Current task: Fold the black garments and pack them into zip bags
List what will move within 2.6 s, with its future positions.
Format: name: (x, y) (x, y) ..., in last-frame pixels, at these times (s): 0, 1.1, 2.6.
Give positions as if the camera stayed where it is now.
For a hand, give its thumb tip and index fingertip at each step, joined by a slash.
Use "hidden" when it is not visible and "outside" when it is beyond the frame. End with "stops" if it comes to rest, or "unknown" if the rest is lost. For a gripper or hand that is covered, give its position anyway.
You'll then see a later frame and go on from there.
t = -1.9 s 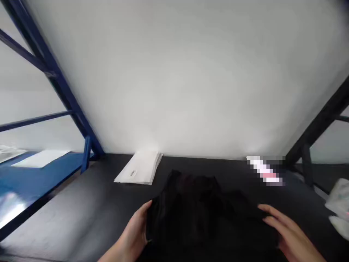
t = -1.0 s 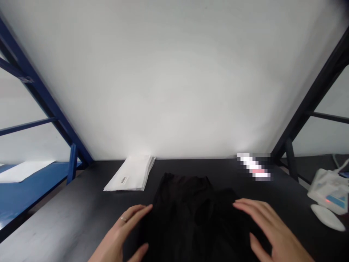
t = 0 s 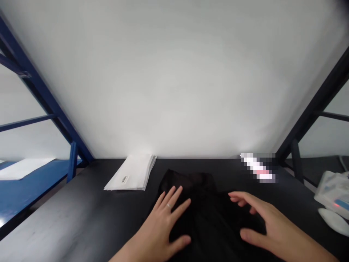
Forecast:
pile of black garments: (201, 220) (204, 222) (200, 198)
left hand: (183, 236)/(191, 200) (200, 245)/(199, 193) (176, 177)/(175, 168)
right hand: (237, 227)/(226, 197) (222, 249)/(214, 203) (224, 172)/(221, 175)

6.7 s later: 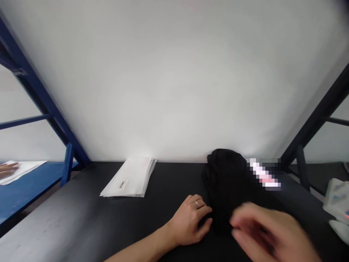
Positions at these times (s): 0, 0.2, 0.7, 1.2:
left hand: (210, 220)/(213, 215) (206, 214)/(202, 223) (206, 213)/(202, 225) (202, 211)/(199, 225)

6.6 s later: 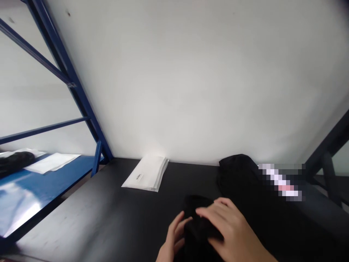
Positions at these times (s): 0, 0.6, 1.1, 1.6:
black garment: (200, 227) (199, 219) (194, 223) (188, 227)
left hand: (192, 255)/(179, 212) (200, 261)/(197, 223) unknown
right hand: (207, 223)/(196, 215) (193, 241)/(188, 210) unknown

